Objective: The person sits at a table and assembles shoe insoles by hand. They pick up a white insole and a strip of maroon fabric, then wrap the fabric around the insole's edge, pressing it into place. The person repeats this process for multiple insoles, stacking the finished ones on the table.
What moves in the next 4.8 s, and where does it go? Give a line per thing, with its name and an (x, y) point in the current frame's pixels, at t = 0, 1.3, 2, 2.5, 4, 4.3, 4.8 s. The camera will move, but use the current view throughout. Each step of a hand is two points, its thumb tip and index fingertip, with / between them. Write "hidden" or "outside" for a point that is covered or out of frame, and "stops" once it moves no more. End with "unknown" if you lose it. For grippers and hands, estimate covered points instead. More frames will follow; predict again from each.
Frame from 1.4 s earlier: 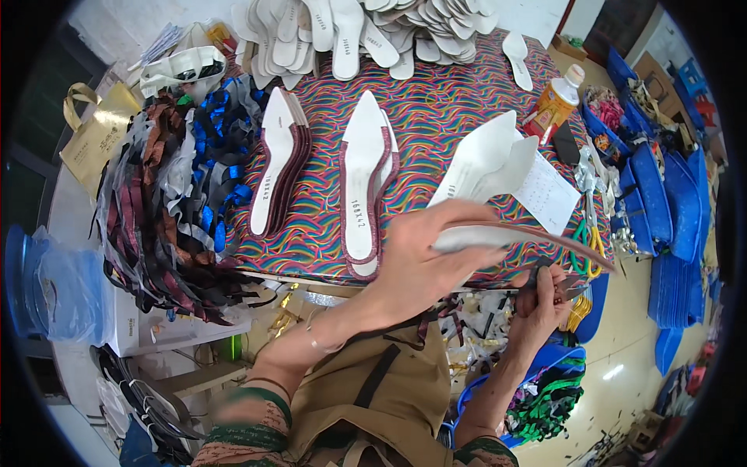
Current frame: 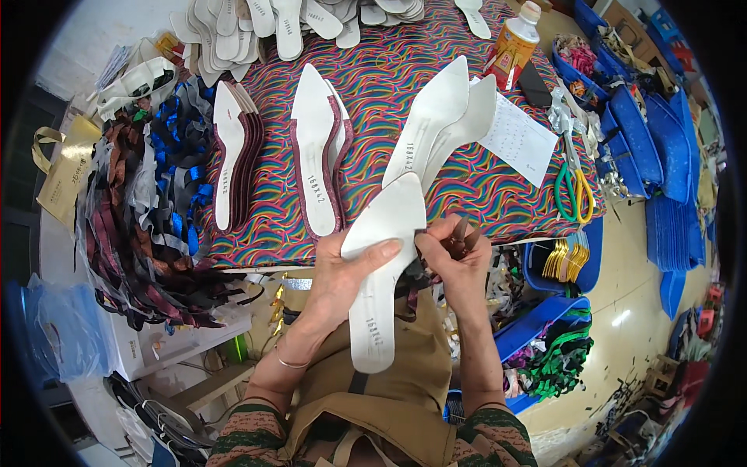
white pointed insole: (383, 266) (402, 233) (385, 246) (380, 254) (303, 230) (356, 295) (359, 287)
maroon fabric strip: (418, 266) (426, 253) (428, 251) (410, 273) (390, 257) (379, 294) (392, 279)
small thread snips: (462, 238) (449, 268) (442, 249) (432, 253) hidden (416, 320) (399, 321)
left hand: (396, 247)/(397, 234) (397, 240)/(417, 238) (404, 278)/(409, 264) (399, 279)/(405, 269) (370, 309)/(375, 292) (366, 315)/(370, 268) (373, 309)/(374, 308)
right hand: (419, 244)/(422, 235) (410, 278)/(415, 282) (394, 261)/(406, 253) (400, 259)/(400, 248) (417, 281)/(416, 275) (402, 308)/(396, 291) (427, 314)/(430, 302)

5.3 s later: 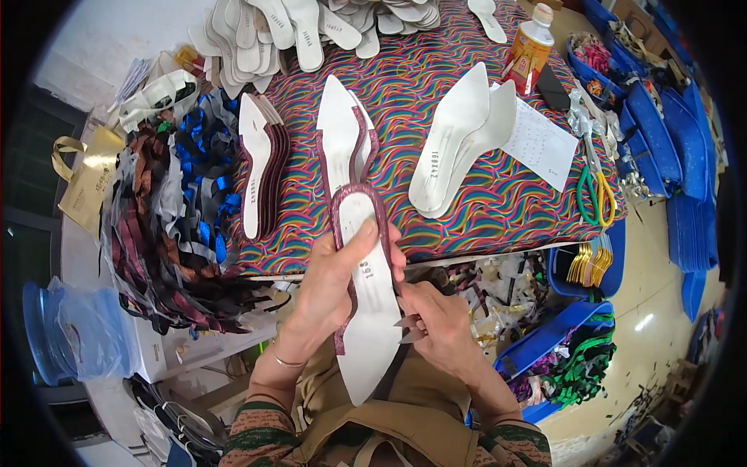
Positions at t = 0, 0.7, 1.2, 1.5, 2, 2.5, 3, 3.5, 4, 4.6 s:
white pointed insole: (369, 292) (391, 281) (399, 288) (366, 261) (323, 235) (313, 233) (327, 244) (332, 256) (231, 324) (234, 321)
maroon fabric strip: (388, 248) (406, 241) (415, 273) (405, 273) (432, 280) (528, 164) (482, 169) (420, 244) (306, 286) (335, 289)
small thread snips: (410, 328) (451, 309) (457, 255) hidden hidden hidden (392, 254) (378, 239) (256, 298) (306, 334)
left hand: (371, 221)/(391, 232) (402, 259)/(422, 260) (431, 297)/(432, 288) (408, 259)/(415, 247) (318, 190)/(319, 186) (283, 195)/(290, 195) (300, 204)/(303, 206) (306, 221)/(306, 217) (206, 303)/(210, 302) (236, 302)/(238, 295)
right hand: (409, 317)/(399, 286) (420, 294)/(424, 286) (424, 263)/(417, 253) (430, 305)/(420, 297) (496, 327)/(498, 321) unknown

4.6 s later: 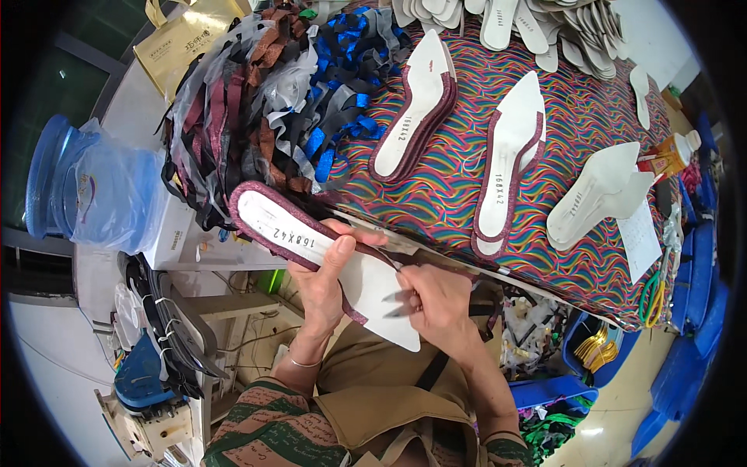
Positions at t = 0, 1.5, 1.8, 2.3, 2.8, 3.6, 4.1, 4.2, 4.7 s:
white pointed insole: (327, 257) (449, 303) (459, 307) (465, 306) (497, 272) (479, 132) (471, 129) (473, 131) (477, 132)
small thread snips: (402, 304) hidden hidden (560, 254) (629, 286) (571, 189) (536, 148) (536, 140) (544, 151)
stack of maroon-edged insoles: (507, 158) (507, 158) (507, 158) (507, 158) (507, 158) (509, 150) (497, 144) stops
maroon-edged white insole: (526, 163) (526, 163) (526, 163) (526, 163) (526, 163) (526, 163) (501, 179) stops
left hand: (349, 239)/(350, 231) (474, 322)/(479, 312) (479, 330)/(481, 320) (490, 328)/(492, 322) (469, 214)/(517, 245) (504, 178)/(472, 118) (487, 172)/(459, 115) (489, 174)/(460, 117) (495, 175)/(460, 119)
right hand: (411, 288)/(405, 278) (495, 266)/(491, 270) (507, 259)/(512, 268) (530, 257)/(521, 265) (610, 264)/(604, 265) (529, 211)/(535, 196) (527, 148)/(524, 156) (523, 152)/(524, 160) (518, 160)/(522, 164)

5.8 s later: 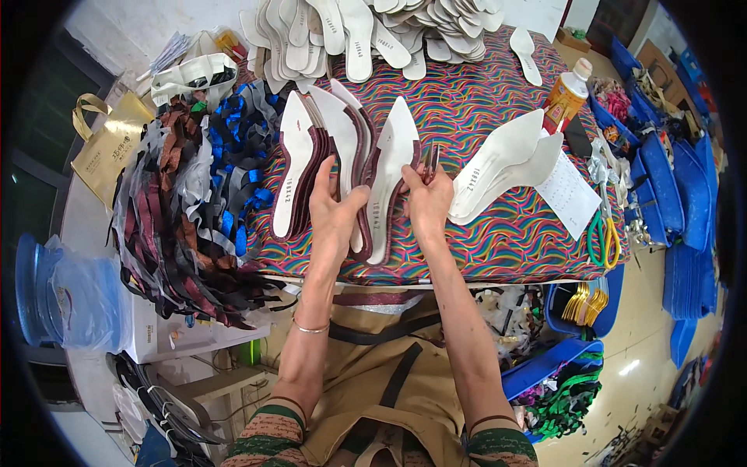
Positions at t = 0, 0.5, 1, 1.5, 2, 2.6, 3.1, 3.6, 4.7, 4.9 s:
white pointed insole: (343, 152) (367, 135) (369, 159) (365, 167) stops
maroon fabric strip: (383, 335) (383, 335) (383, 335) (383, 335) (383, 335) (372, 335) (395, 325) (392, 318) (329, 340) (341, 345)
small thread snips: (432, 161) (437, 163) (454, 246) (461, 296) hidden hidden (546, 316) hidden (446, 377) (475, 370)
stack of maroon-edged insoles: (360, 155) (383, 146) (383, 167) (376, 175) stops
left hand: (368, 190)/(338, 161) (378, 190)/(352, 149) (380, 194)/(353, 155) (342, 299)/(342, 289) (344, 289)/(346, 278) (342, 339)/(342, 318) (339, 337)/(334, 329) (331, 335)/(327, 333) (290, 310)/(306, 301) (300, 316)/(309, 305)
right hand: (410, 169)/(413, 178) (421, 166)/(412, 168) (419, 322)/(418, 317) (447, 297)/(449, 293) (400, 320)/(401, 307) (414, 319)/(421, 317) (526, 320)/(527, 320) (487, 325)/(490, 319) (430, 395)/(429, 384) (454, 388)/(455, 377)

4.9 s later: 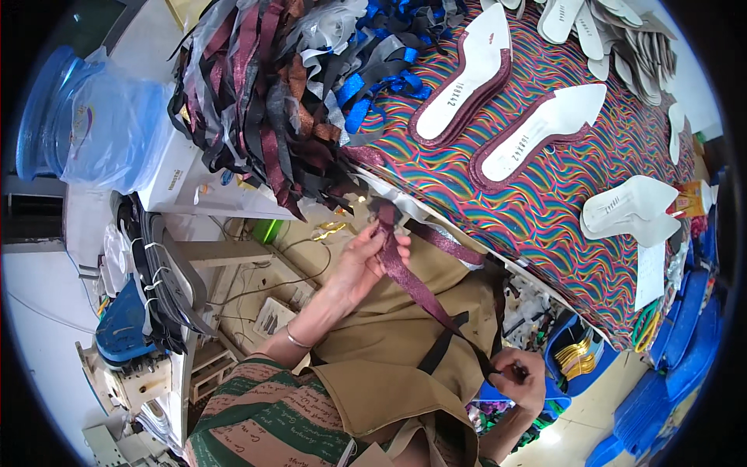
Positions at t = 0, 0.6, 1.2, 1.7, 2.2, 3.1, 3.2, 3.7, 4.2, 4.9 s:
maroon fabric strip: (414, 286) (451, 276) (475, 311) (605, 334) (659, 332) (631, 275) (630, 273) (633, 268) (608, 279) (616, 305)
small thread snips: (517, 372) hidden hidden (539, 365) (608, 305) (647, 250) (651, 252) (657, 241) (637, 266) (589, 312)
white pointed insole: (624, 207) (624, 207) (624, 207) (624, 207) (624, 207) (622, 203) (622, 204) (606, 197) (665, 249) (534, 273)
left hand: (378, 231)/(392, 223) (400, 259)/(407, 233) (303, 234)/(295, 225) (577, 270)/(583, 281) (601, 293)/(592, 315) (640, 209)/(635, 178) (645, 209)/(640, 176) (634, 203)/(626, 168) (663, 258)/(675, 223) (559, 271)/(561, 260)
right hand: (490, 380)/(496, 369) (468, 276)/(467, 270) unknown

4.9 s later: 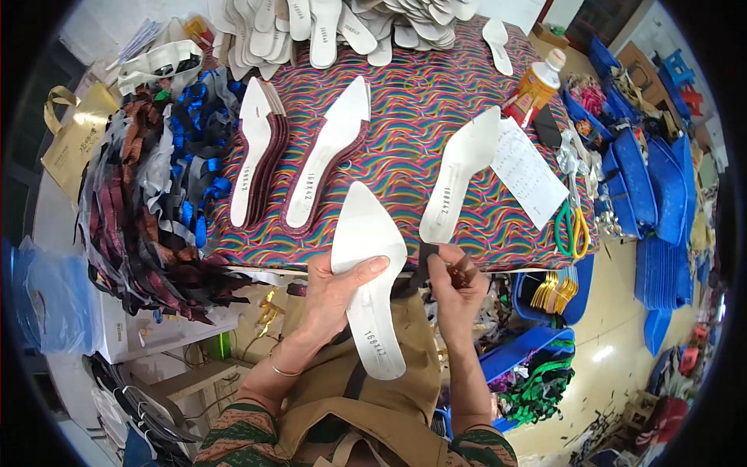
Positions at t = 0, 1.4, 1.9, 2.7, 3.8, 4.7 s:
maroon fabric strip: (423, 266) (414, 267) (419, 260) (435, 261) (392, 292) (404, 286)
small thread snips: (462, 273) (420, 306) (428, 299) (452, 277) (417, 353) hidden
white pointed insole: (369, 278) (386, 271) (394, 264) (401, 256) (334, 215) (314, 230)
left hand: (384, 264)/(385, 253) (403, 253)/(406, 245) (408, 251)/(409, 230) (405, 277)/(418, 280) (347, 211)/(365, 210) (311, 205)/(325, 220)
right hand: (433, 262)/(431, 253) (402, 293)/(400, 295) (403, 287)/(403, 297) (415, 280)/(425, 278) (417, 340)/(411, 317) (411, 322)/(421, 302)

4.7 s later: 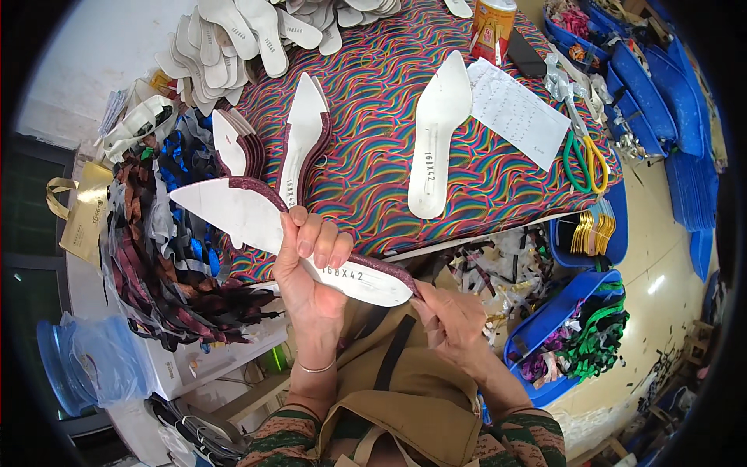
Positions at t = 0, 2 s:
maroon fabric strip: (391, 271) (356, 231)
white pointed insole: (286, 237) (343, 282)
left hand: (276, 215)/(290, 225) (332, 214)/(360, 220)
right hand: (415, 305)/(416, 284) (394, 297)/(373, 261)

